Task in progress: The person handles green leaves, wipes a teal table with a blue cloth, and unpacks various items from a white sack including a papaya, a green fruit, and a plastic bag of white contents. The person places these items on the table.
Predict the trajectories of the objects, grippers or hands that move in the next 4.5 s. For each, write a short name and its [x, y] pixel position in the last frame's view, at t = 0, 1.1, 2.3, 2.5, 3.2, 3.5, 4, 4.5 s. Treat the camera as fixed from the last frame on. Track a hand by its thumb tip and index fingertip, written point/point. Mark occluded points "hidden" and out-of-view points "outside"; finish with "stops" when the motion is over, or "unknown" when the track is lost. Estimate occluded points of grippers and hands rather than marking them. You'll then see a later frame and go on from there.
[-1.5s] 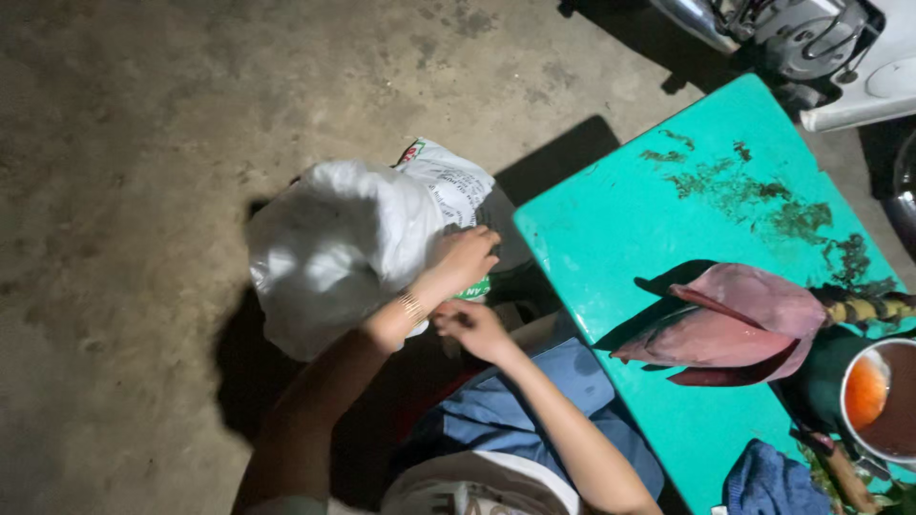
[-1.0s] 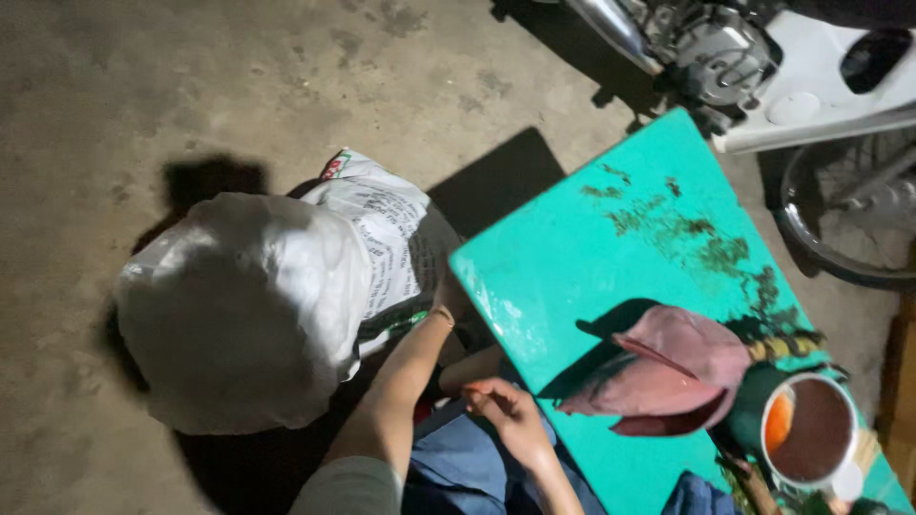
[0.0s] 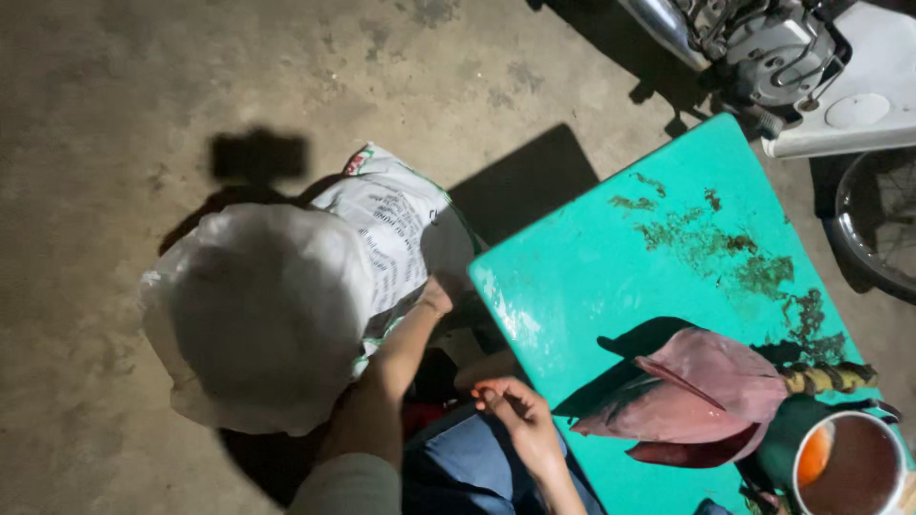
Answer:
white woven sack with green print: [375, 243] [297, 267] [286, 299] [279, 304] [239, 368] [248, 395] [375, 293] [365, 293]
clear plastic liner bag: [246, 318] [140, 218] [152, 315] [137, 300] hidden hidden hidden hidden
left hand: [465, 293]/[460, 290] [335, 304]/[330, 318] [288, 300]/[290, 287] [270, 320]/[271, 299] outside outside [205, 115]/[227, 129] [326, 185]/[334, 194]
right hand: [489, 395]/[478, 393] [407, 341]/[410, 352] [434, 313]/[455, 262] [428, 326]/[447, 266] [425, 386]/[417, 367] [462, 375]/[475, 394] [525, 253]/[518, 252] [451, 341]/[445, 335]

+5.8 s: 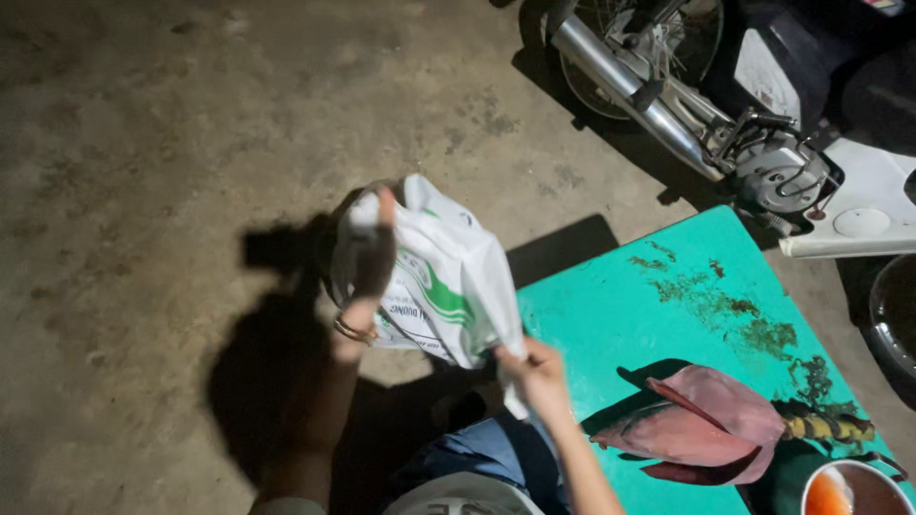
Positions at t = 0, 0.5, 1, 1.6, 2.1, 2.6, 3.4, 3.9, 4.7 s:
white woven sack with green print: [434, 279] [414, 317] [422, 336] [422, 330] [414, 329] [366, 385] [356, 385] [335, 406] [347, 399]
clear plastic liner bag: hidden [377, 248] [399, 257] hidden hidden [403, 288] [379, 295] [361, 304] [352, 290]
left hand: [386, 213]/[391, 228] [495, 369]/[499, 343] [411, 371]/[416, 361] [411, 270]/[406, 278] [419, 299]/[411, 299] [355, 331]/[347, 303] [433, 326]/[431, 326] [385, 348]/[382, 350] [412, 296]/[400, 287]
right hand: [500, 351]/[498, 357] [467, 298]/[481, 281] [441, 360]/[431, 345] [459, 331]/[464, 320] [451, 345]/[459, 334] [451, 355]/[458, 333] [455, 346]/[463, 335] [420, 373]/[427, 345] [400, 384]/[395, 354]

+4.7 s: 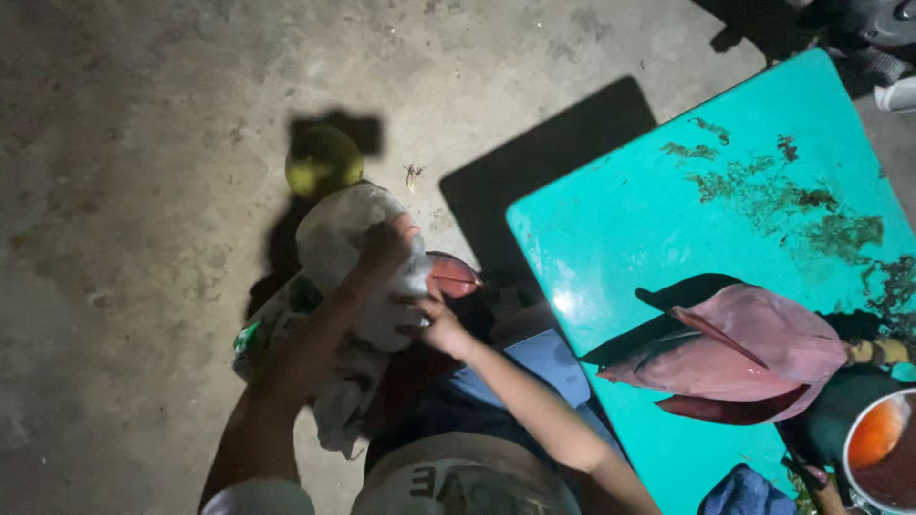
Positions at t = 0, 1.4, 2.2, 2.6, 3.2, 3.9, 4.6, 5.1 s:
white woven sack with green print: [343, 351] [346, 324] [359, 317] [350, 326] [368, 312] [357, 347] [362, 344] [344, 362]
clear plastic liner bag: [343, 232] [341, 216] [368, 196] [339, 206] [338, 208] [347, 256] [342, 265] [331, 281]
left hand: [416, 235]/[402, 223] [388, 236]/[386, 245] [335, 174]/[341, 176] [353, 264]/[347, 260] [405, 237]/[393, 242] [371, 295]/[379, 282] [425, 304]/[428, 296] [323, 324]/[323, 310]
right hand: [400, 336]/[394, 304] [424, 263]/[429, 252] [407, 223]/[402, 227] [375, 272]/[368, 255] [421, 283]/[417, 281] [422, 309]/[401, 262] [441, 269]/[437, 257] [441, 303]/[440, 287]

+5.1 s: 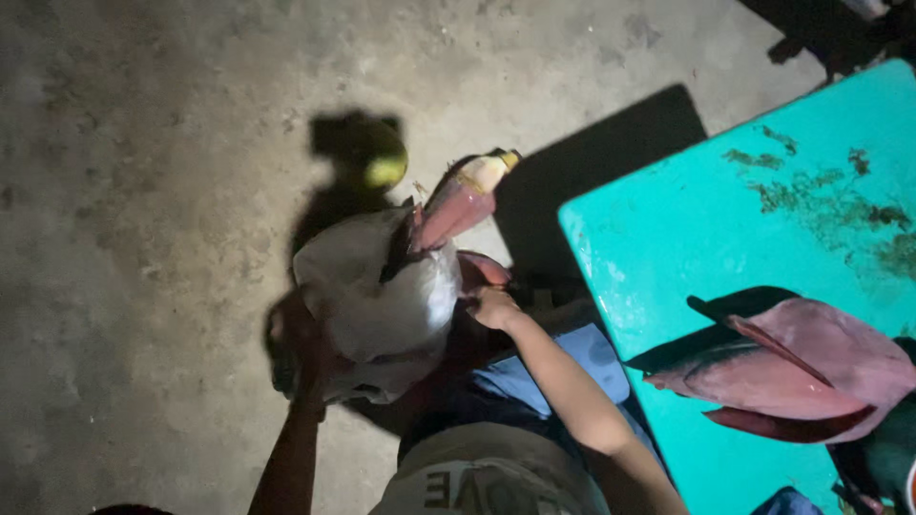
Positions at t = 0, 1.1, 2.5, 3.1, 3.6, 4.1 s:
white woven sack with green print: [369, 351] [230, 235] [209, 39] [418, 230] [400, 237] [409, 264]
clear plastic liner bag: [365, 272] [407, 252] [628, 132] [553, 227] [544, 240] [528, 254]
small purple banana blossom: [481, 270] [451, 298] [406, 375] stops
left hand: [353, 311]/[355, 299] [181, 229]/[169, 170] outside [452, 157]/[438, 153] [458, 177]/[464, 184] [412, 158]/[410, 182]
right hand: [467, 305]/[466, 290] [486, 303]/[490, 292] [783, 130]/[743, 172] [642, 162]/[596, 145] [643, 193]/[607, 185] [647, 209]/[623, 205]

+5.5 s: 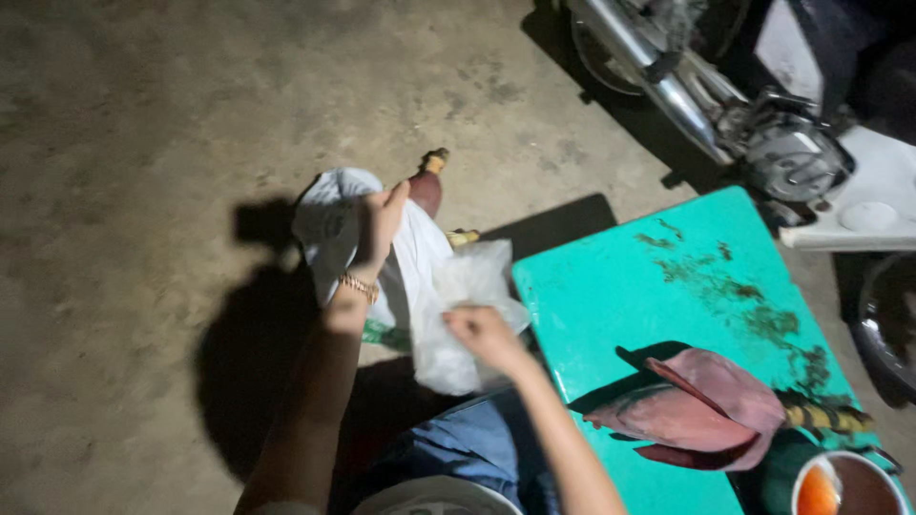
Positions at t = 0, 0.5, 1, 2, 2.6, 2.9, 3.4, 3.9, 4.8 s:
white woven sack with green print: [365, 257] [366, 204] [375, 124] [375, 230] [370, 252] [342, 220] [595, 141] [634, 224] [543, 244]
clear plastic liner bag: [465, 315] [476, 272] [504, 309] [504, 299] [526, 300] [513, 252] [730, 288] [611, 381] [599, 409]
left hand: [400, 188]/[394, 211] [305, 62]/[323, 87] [388, 216]/[384, 206] [442, 250]/[436, 246] [364, 238]/[374, 216] [282, 230]/[273, 232] [522, 272]/[536, 195] [579, 258]/[631, 247] [542, 153]/[555, 151]
right hand: [445, 323]/[452, 328] [509, 331]/[530, 336] [488, 216]/[501, 189] [535, 202]/[535, 194] [518, 227]/[521, 185] [491, 144]/[494, 128] [654, 223]/[658, 202] [745, 401]/[754, 394] [606, 309]/[612, 307]

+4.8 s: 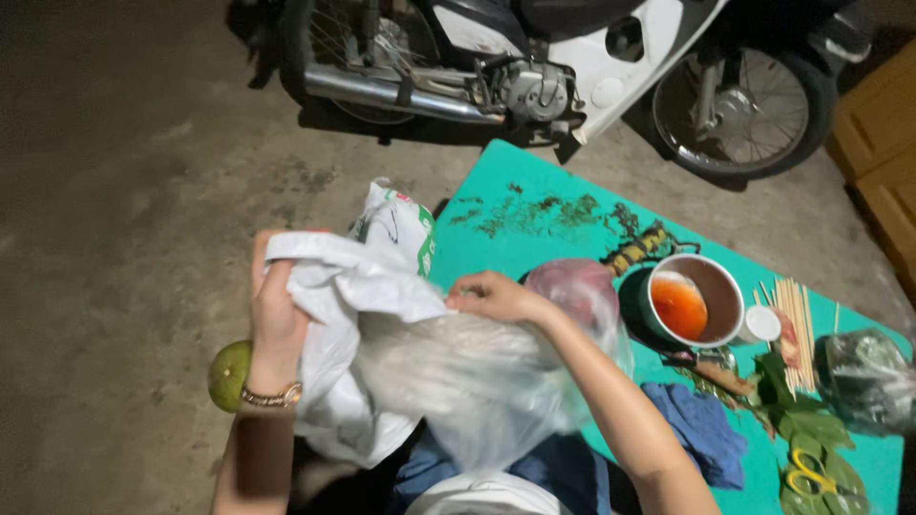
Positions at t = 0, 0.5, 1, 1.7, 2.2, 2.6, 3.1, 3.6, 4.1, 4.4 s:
white woven sack with green print: [358, 300] [278, 249] [405, 210] [416, 243] [397, 267] [401, 260] [376, 247] [405, 274] [376, 262] [371, 276]
clear plastic liner bag: [494, 379] [438, 189] [564, 259] [570, 285] [539, 287] [557, 276] [599, 288] [604, 282] [584, 280] [567, 278]
left hand: [289, 246]/[296, 238] [209, 338]/[169, 326] [401, 267]/[386, 237] [453, 305]/[461, 280] [334, 259]/[335, 251] [333, 241]/[335, 234] [459, 283]/[456, 266] [425, 243]/[399, 207] [285, 221]/[261, 201] [281, 243]/[249, 228]
right hand: [451, 302]/[457, 296] [367, 34]/[373, 11] [487, 251]/[491, 235] [505, 280]/[510, 269] [576, 254]/[587, 251] [591, 248]/[604, 227] [425, 280]/[423, 274] [387, 259]/[385, 258] [512, 311]/[504, 304] [573, 254]/[562, 244]

